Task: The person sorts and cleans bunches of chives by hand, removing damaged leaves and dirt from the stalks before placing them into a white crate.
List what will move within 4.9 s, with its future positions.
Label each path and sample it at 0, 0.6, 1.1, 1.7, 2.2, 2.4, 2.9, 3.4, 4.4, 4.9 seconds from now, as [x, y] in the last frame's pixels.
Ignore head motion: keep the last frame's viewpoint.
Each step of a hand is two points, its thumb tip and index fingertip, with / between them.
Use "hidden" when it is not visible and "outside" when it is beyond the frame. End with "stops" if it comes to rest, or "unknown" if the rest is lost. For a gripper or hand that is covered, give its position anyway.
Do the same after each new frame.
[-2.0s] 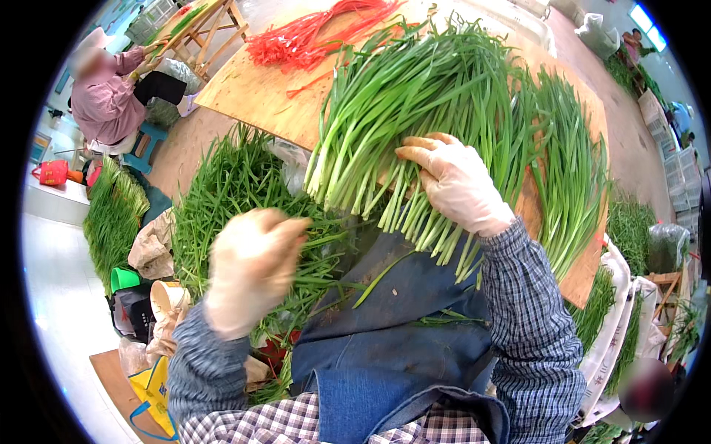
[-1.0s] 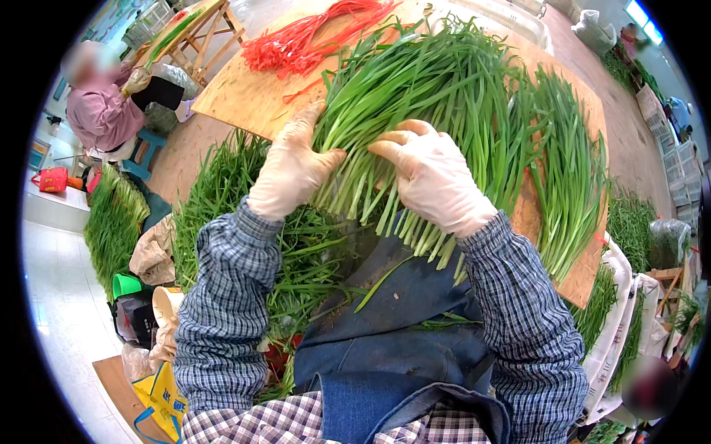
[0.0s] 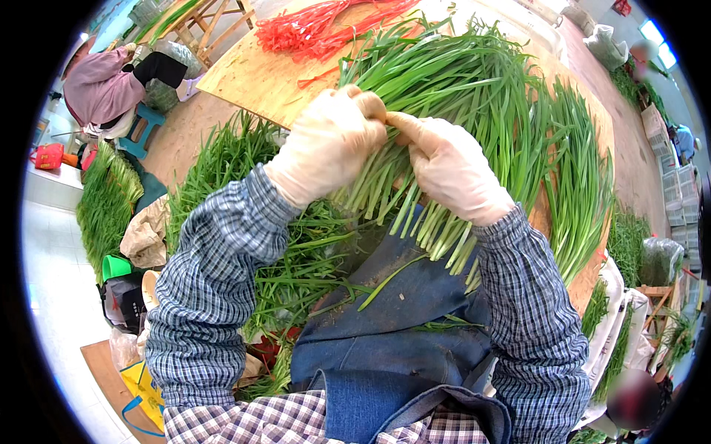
large bunch of green chives: [442, 111] [442, 111] [427, 103] [443, 131] [441, 128] [441, 130] [433, 142] stops
small handful of chive stalks: hidden hidden hidden hidden hidden hidden hidden hidden [294, 256] [295, 303]
left hand: [370, 141]/[375, 138] [168, 233]/[169, 227] [369, 170]/[359, 147] [380, 193]/[368, 149] [384, 162]/[371, 119] [381, 161]/[368, 120] [375, 183]/[376, 166] [415, 204]/[431, 189] [231, 288]/[235, 278] [298, 282]/[304, 261]
right hand: [416, 148]/[394, 120] [439, 135]/[424, 120] [459, 139]/[449, 114] [470, 180]/[467, 139] [468, 175]/[448, 149] [476, 189]/[463, 164] [480, 196]/[469, 170] [485, 188]/[456, 135] [484, 186]/[454, 148] [297, 287]/[304, 244]

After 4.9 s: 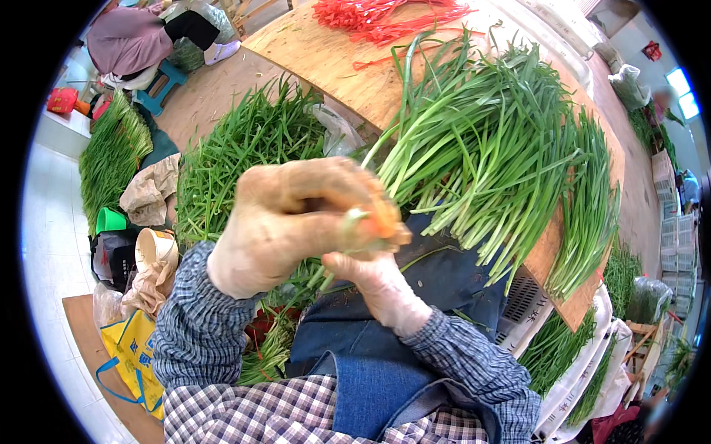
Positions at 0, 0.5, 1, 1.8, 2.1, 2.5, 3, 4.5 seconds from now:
small handful of chive stalks: [331, 272] [416, 213] [625, 239] [541, 164] [542, 161] [516, 167] hidden hidden
left hand: [373, 239]/[371, 221] [62, 180]/[70, 160] [352, 171]/[360, 159] [471, 185]/[467, 168] [460, 135]/[459, 141] [347, 128]/[366, 126] [391, 214]/[400, 209] [453, 141]/[464, 136]
right hand: [328, 258]/[331, 218] [379, 249]/[365, 243] unknown

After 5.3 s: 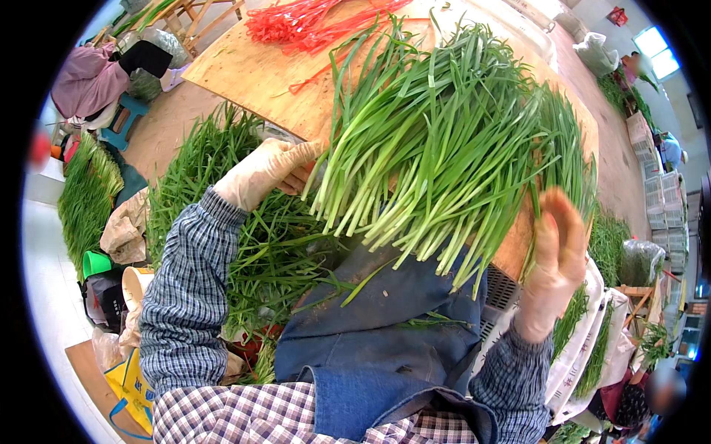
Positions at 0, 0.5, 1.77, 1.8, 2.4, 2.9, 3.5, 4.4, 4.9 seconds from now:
large bunch of green chives: [439, 144] [439, 144] [446, 146] [450, 146] [457, 176] [474, 168] [496, 164] [506, 171] [503, 171]
left hand: [321, 141]/[318, 177] [376, 200]/[390, 187] [349, 155]/[350, 164] [362, 159]/[360, 162] [409, 280]/[405, 249] [460, 267]/[417, 205] [487, 282]/[436, 195] [452, 123]/[438, 109] outside
right hand: [544, 216]/[554, 195] [509, 270]/[514, 255] [476, 241]/[445, 231] [472, 239]/[444, 233] [427, 293]/[423, 262] [452, 276]/[424, 242] [446, 294]/[430, 260] [496, 313]/[443, 257] [484, 325]/[434, 272]

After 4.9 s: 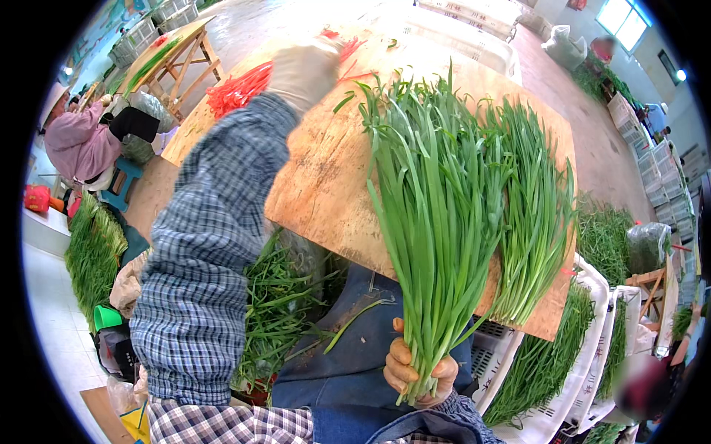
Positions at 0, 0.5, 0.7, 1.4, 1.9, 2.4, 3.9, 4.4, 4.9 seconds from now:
yellowed chive leaf: hidden hidden hidden hidden hidden hidden hidden [347, 160] [358, 141]
left hand: [330, 52]/[329, 48] [290, 202]/[298, 194] [376, 162]/[376, 158] [391, 189]/[393, 189] [374, 196]/[377, 200] [399, 191]/[394, 183] [392, 167]/[391, 171] [361, 183]/[369, 183] [370, 197]/[381, 193]

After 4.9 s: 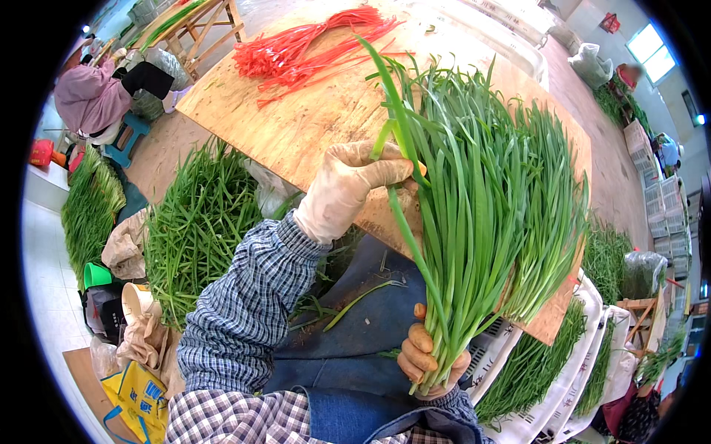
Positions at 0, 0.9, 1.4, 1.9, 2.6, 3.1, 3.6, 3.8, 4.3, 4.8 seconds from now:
large bunch of green chives: [464, 216] [462, 213] [450, 215] [451, 211] [440, 208] [443, 217] [381, 214] [376, 220] [381, 222] [417, 102]
yellowed chive leaf: [398, 111] [431, 129] hidden hidden hidden hidden hidden hidden hidden hidden
left hand: [404, 171]/[412, 170] [429, 130]/[429, 154] [262, 120]/[264, 131] [386, 214]/[390, 187] [337, 155]/[333, 163] [324, 314]/[320, 275] [362, 287]/[358, 252] [350, 288]/[355, 257] [350, 294]/[354, 256] [419, 288]/[392, 116]
right hand: [462, 357]/[418, 304] [451, 360]/[412, 308] [442, 357]/[406, 310] [443, 357]/[407, 308] [439, 357]/[404, 322] [416, 352]/[393, 321] [302, 358]/[307, 330] [315, 359]/[312, 326] [424, 275]/[409, 250] [446, 214]/[462, 105]

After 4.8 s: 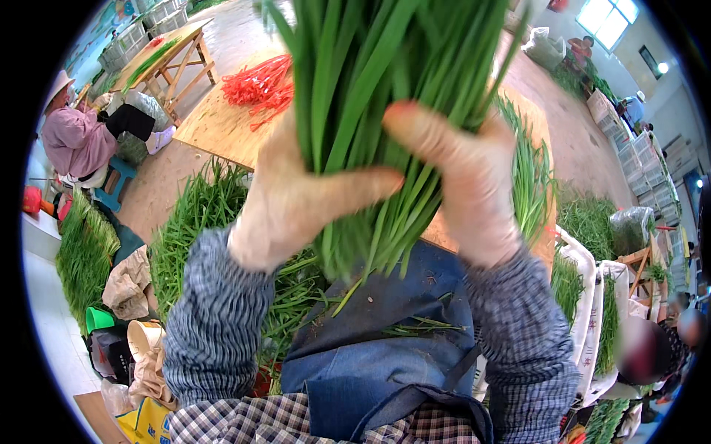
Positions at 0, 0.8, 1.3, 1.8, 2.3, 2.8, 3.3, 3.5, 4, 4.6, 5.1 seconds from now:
large bunch of green chives: [383, 94] [463, 75] [529, 123] [553, 207] [519, 201] [515, 195] [515, 195] [515, 195] [514, 187] [510, 189] [505, 183]
left hand: [404, 186]/[368, 100] [460, 116]/[451, 75] [585, 78]/[578, 85] [583, 180]/[577, 180] [545, 178]/[540, 169] [521, 254]/[506, 251] [517, 263]/[506, 262] [509, 248]/[496, 254] [496, 207]/[493, 201] [466, 190]/[467, 189] [478, 193]/[475, 190]
right hand: [400, 113]/[406, 81] [449, 86]/[457, 61] [581, 31]/[540, 31] [584, 170]/[572, 165] [553, 177]/[552, 176] [552, 179]/[550, 178] [553, 178]/[550, 181] [564, 175]/[564, 187] [554, 165]/[549, 189] [568, 173]/[561, 200] [545, 172]/[538, 182]

